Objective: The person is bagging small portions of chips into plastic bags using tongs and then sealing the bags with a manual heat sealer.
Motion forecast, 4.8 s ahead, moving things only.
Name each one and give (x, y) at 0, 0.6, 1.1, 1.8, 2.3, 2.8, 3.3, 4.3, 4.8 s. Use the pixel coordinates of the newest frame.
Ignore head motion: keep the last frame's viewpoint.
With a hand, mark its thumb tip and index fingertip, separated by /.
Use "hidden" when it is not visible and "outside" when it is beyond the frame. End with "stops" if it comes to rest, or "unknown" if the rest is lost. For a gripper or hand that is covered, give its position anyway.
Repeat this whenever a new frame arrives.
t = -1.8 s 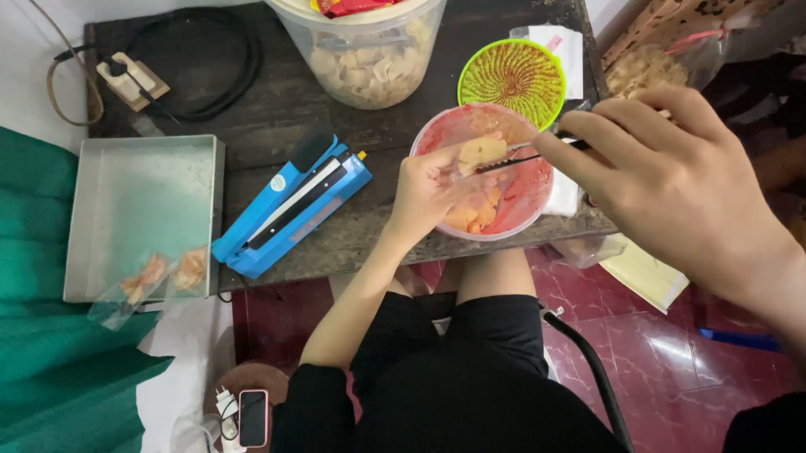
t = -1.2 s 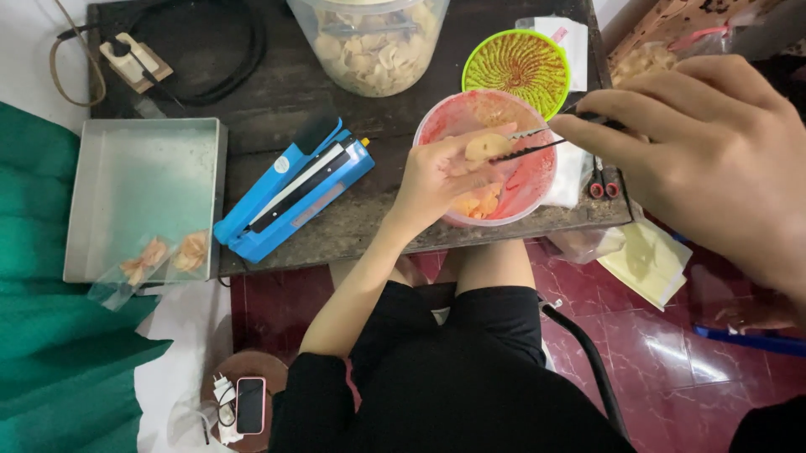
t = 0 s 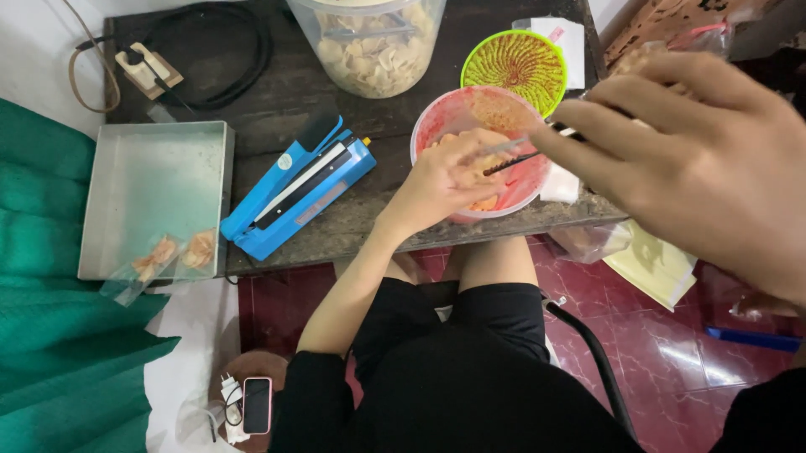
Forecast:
metal tongs with black handles: (529, 147) (524, 143) (502, 141) (519, 118) (533, 99) (607, 87) (576, 105) (524, 110) (511, 105)
small clear plastic bag of chips: (476, 170) (474, 164) (453, 115) (450, 107) (457, 120) (474, 148) (473, 164) (476, 146) (472, 138)
orange seasoned chip: hidden hidden hidden hidden (482, 101) (502, 97) (495, 129) (475, 131) (468, 125)
left hand: (505, 192)/(512, 154) (508, 175)/(515, 149) (480, 119)/(477, 95) (483, 112)/(484, 88) (485, 136)/(484, 110) (501, 168)/(504, 137) (498, 192)/(517, 142) (505, 157)/(510, 124) (499, 150)/(503, 102)
right hand: (585, 106)/(543, 117) (577, 128)/(528, 130) (530, 127)/(498, 120) (494, 129)/(497, 140) (556, 102)/(535, 88) (641, 82)/(609, 68) (664, 81)/(597, 88) (598, 73)/(557, 107) (576, 71)/(525, 86)

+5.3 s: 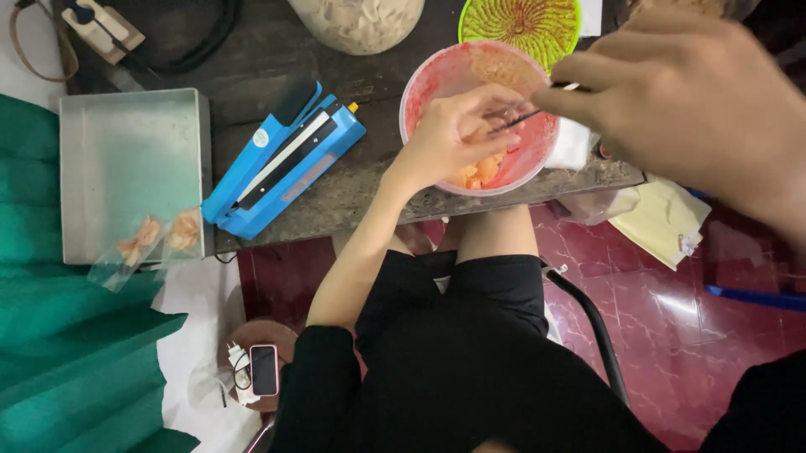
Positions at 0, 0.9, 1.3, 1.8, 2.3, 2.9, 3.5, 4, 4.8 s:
metal tongs with black handles: (526, 112) (519, 77) (541, 84) (479, 140) (488, 119) (501, 90) (642, 79) (590, 108) (498, 137)
small clear plastic bag of chips: (481, 128) (489, 107) (447, 70) (440, 75) (432, 62) (435, 67) (476, 121) (491, 141) (447, 111)
left hand: (519, 140)/(528, 108) (521, 122)/(529, 84) (468, 62)/(476, 47) (469, 66)/(480, 47) (461, 51)/(471, 33) (475, 67)/(476, 32) (506, 127)/(509, 93) (517, 166)/(525, 111) (481, 99)/(486, 70)
right hand: (575, 66)/(558, 102) (581, 42)/(531, 63) (587, 70)/(562, 57) (490, 114)/(477, 112) (498, 93)/(493, 105) (516, 92)/(503, 87) (673, 86)/(621, 61) (626, 114)/(591, 85) (533, 124)/(519, 122)

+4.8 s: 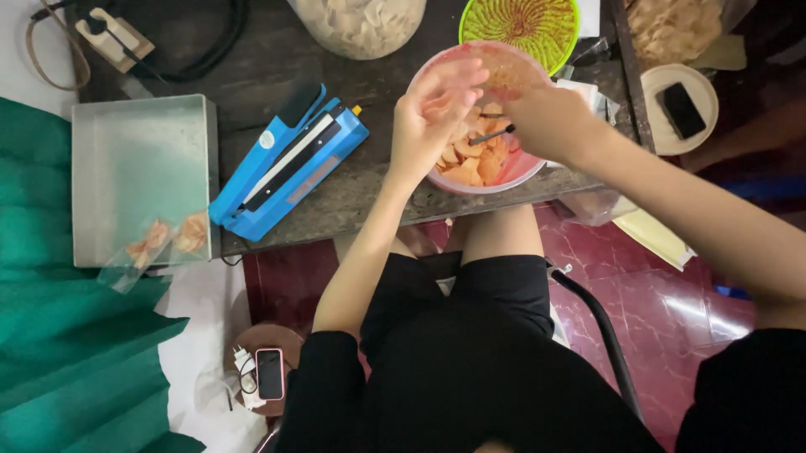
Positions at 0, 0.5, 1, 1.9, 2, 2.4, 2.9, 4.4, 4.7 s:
metal tongs with black handles: (495, 135) (504, 132) (512, 130) stops
small clear plastic bag of chips: (443, 106) (460, 95) (474, 127) (353, 218) (348, 218) (323, 225) (303, 226) (305, 179) (301, 176)
left hand: (475, 94)/(480, 66) (495, 82)/(500, 57) (494, 110)/(495, 43) (297, 220)/(314, 171) (283, 227)/(299, 179) (297, 221)/(248, 196) (285, 212)/(271, 195) (227, 127)/(235, 128) (230, 127)/(237, 130)
right hand: (529, 121)/(516, 120) (514, 108)/(486, 112) (486, 107)/(477, 95) (354, 188)/(365, 200) (354, 185)/(352, 191) (327, 191)/(328, 200) (291, 214)/(287, 200) (287, 174)/(279, 169) (281, 172)/(275, 167)

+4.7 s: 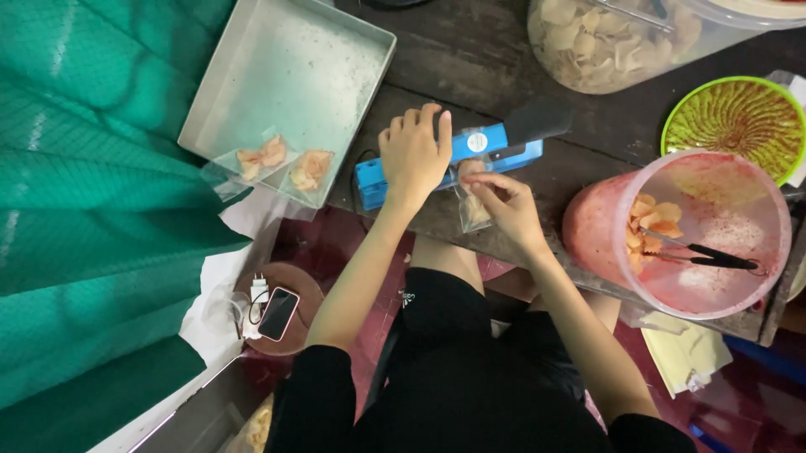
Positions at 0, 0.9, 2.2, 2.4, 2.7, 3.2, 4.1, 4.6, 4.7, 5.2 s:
left hand: (446, 115)/(437, 113) (443, 120)/(443, 124) (449, 126)/(444, 133) (448, 126)/(443, 133) (448, 124)/(443, 132) (448, 124)/(443, 131) (446, 125)/(440, 134) (408, 129)/(417, 129) (412, 159)/(428, 163) (453, 212)/(463, 204)
right hand: (466, 184)/(463, 175) (520, 106)/(511, 87) (500, 83)/(498, 78) (500, 82)/(499, 78) (497, 82)/(496, 80) (497, 83)/(498, 80) (500, 82)/(499, 82) (529, 55)/(509, 50) (532, 92)/(510, 98) (480, 187)/(480, 188)

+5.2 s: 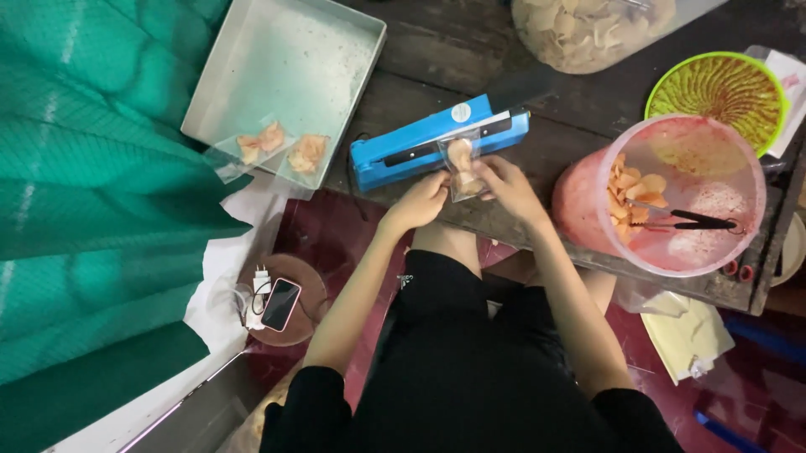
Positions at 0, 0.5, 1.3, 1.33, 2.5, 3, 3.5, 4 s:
small clear plastic bag of chips: (463, 166) (469, 167) (492, 212) (487, 214) (272, 150) (269, 152) (285, 141) (285, 141)
left hand: (447, 187)/(456, 180) (456, 184)/(463, 178) (497, 221)/(486, 181) (490, 226)/(481, 186) (229, 161)/(209, 154) (230, 189)/(189, 174) (262, 198)/(335, 137) (697, 301)/(759, 263)
right hand: (470, 159)/(472, 163) (464, 175)/(469, 171) (497, 237)/(503, 198) (491, 237)/(497, 197) (251, 137)/(244, 129) (242, 175)/(228, 139) (337, 297)/(309, 260) (788, 193)/(746, 145)

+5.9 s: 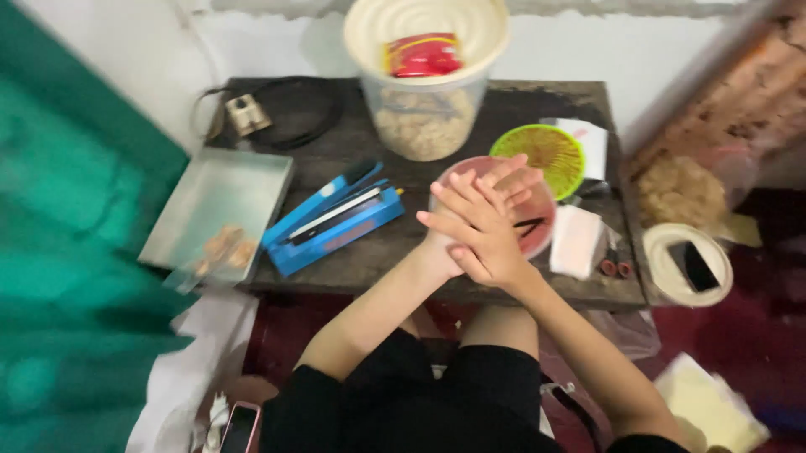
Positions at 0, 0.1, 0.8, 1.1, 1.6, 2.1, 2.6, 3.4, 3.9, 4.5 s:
empty clear plastic bag: hidden hidden (600, 241) (599, 237) (632, 238) (653, 243) (468, 261) (424, 251) (414, 259) (412, 265)
left hand: (493, 202)/(483, 173) (538, 179)/(573, 157) (591, 262)/(599, 232) (589, 270)/(586, 236) (601, 244)/(615, 244) (615, 252)/(609, 222) (485, 284)/(481, 236) (420, 267)/(412, 216) (426, 277)/(416, 213) (430, 294)/(439, 251)
right hand: (464, 257)/(453, 220) (500, 256)/(484, 224) (613, 255)/(607, 238) (616, 247)/(611, 227) (639, 238)/(651, 215) (652, 255)/(683, 228) (480, 272)/(489, 215) (440, 256)/(433, 254) (440, 276)/(427, 268) (448, 276)/(419, 282)

